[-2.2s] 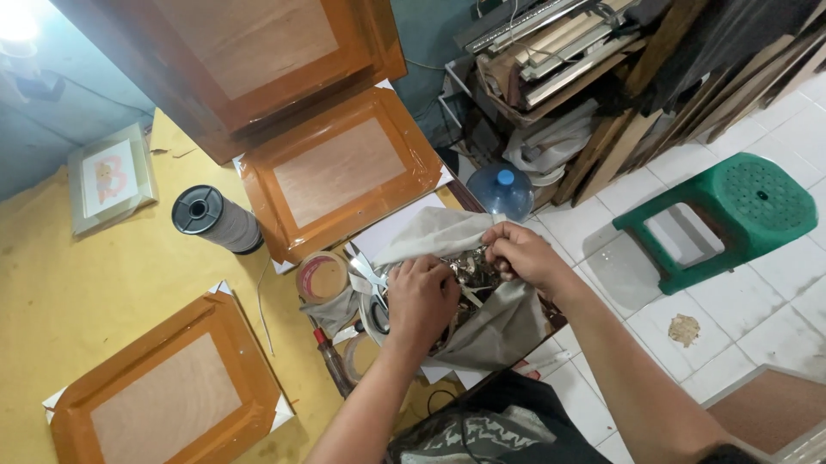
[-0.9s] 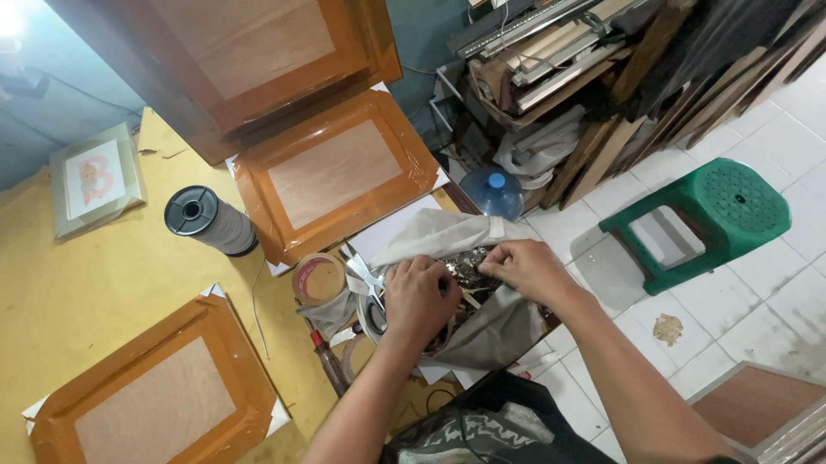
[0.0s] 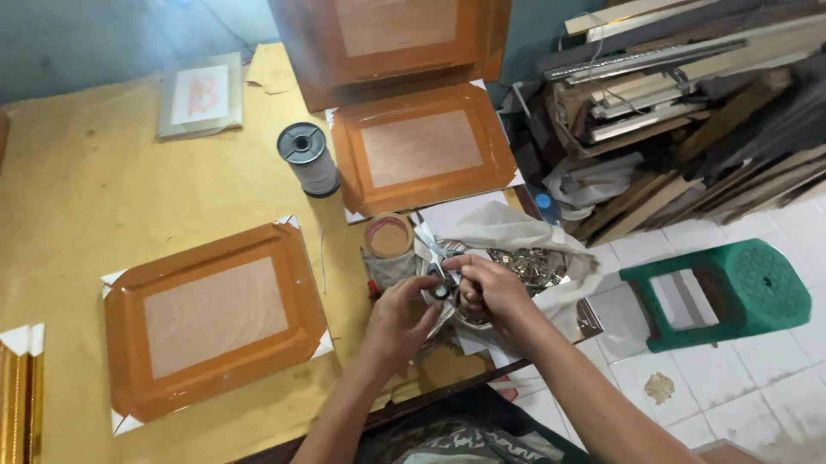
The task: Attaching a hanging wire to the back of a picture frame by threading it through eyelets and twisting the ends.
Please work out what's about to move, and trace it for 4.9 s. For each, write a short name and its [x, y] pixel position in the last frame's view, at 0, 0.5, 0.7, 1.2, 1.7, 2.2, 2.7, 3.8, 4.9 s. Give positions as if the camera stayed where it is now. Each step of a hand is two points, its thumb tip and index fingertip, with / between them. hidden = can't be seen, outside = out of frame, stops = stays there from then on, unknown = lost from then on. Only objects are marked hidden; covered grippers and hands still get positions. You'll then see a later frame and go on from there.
small metal ring hangers: [452, 277] [337, 296] [314, 307] [314, 307] [297, 319] [290, 313] [289, 310] [283, 308] [292, 309]
left hand: [438, 307]/[439, 286] [268, 362]/[272, 345] [235, 353]/[236, 333] [216, 369]/[199, 326] [233, 334]/[230, 333] [231, 320]/[226, 325] [235, 313]/[229, 311] [223, 335]/[227, 324] [241, 332]/[246, 328]
right hand: [467, 269]/[450, 264] [309, 300]/[294, 296] [267, 298]/[269, 271] [289, 332]/[298, 316] [263, 335]/[259, 328] [268, 318]/[261, 314] [251, 327]/[253, 316] [225, 341]/[223, 335] [229, 333]/[242, 340]

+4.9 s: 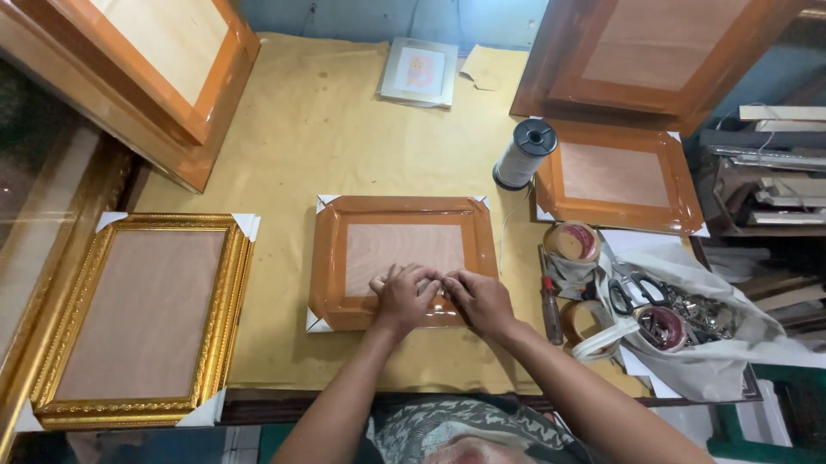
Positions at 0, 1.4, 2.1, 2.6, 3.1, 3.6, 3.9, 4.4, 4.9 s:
right hand: [445, 279]/[445, 290] [445, 285]/[443, 286] [443, 287]/[442, 277] [445, 287]/[444, 279] [452, 285]/[452, 270] [446, 288]/[442, 281] [449, 291]/[445, 283] [464, 283]/[457, 260] [454, 279]/[450, 267]

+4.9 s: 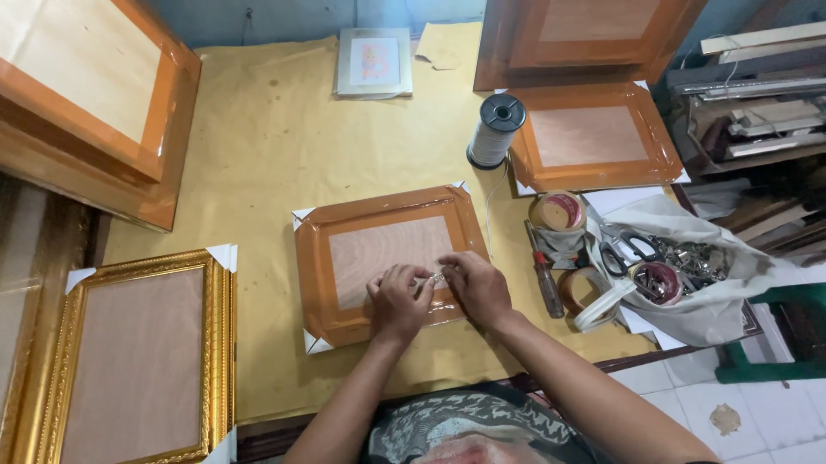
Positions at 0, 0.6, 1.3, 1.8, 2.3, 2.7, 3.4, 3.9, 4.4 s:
right hand: [448, 271]/[442, 260] [441, 287]/[437, 266] [447, 285]/[440, 272] [445, 282]/[447, 278] [445, 284]/[458, 280] [446, 280]/[460, 275] [446, 286]/[445, 269] [441, 285]/[437, 269] [441, 288]/[441, 279]

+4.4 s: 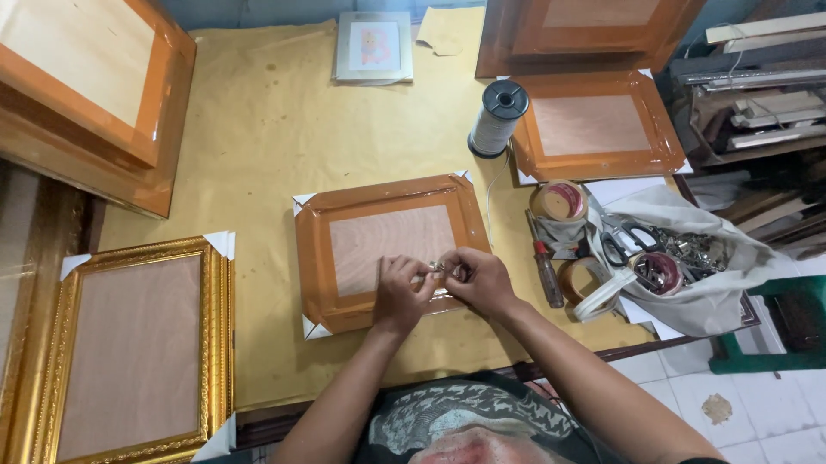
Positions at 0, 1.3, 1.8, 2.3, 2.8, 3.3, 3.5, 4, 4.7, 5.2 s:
right hand: [443, 278]/[443, 269] [448, 260]/[439, 253] [441, 271]/[437, 265] [440, 269]/[442, 268] [441, 274]/[441, 271] [439, 265]/[437, 270] [439, 264]/[439, 275] [438, 266]/[437, 273] stops

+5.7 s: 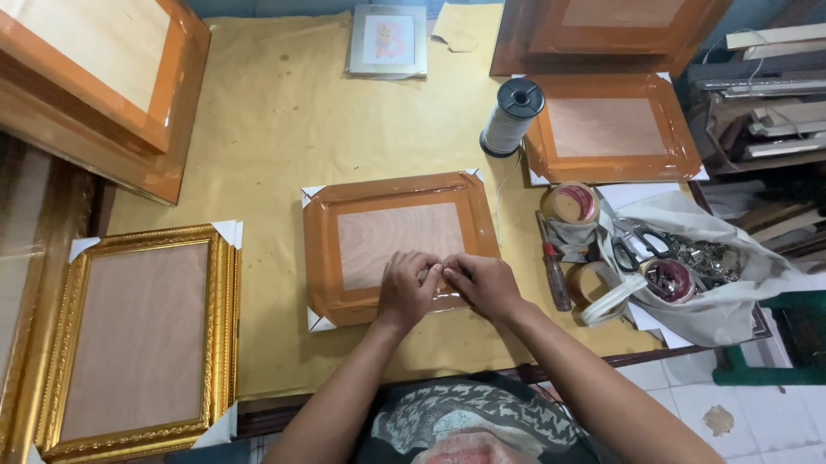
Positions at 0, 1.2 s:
right hand: [446, 274]/[446, 273] [455, 259]/[446, 250]

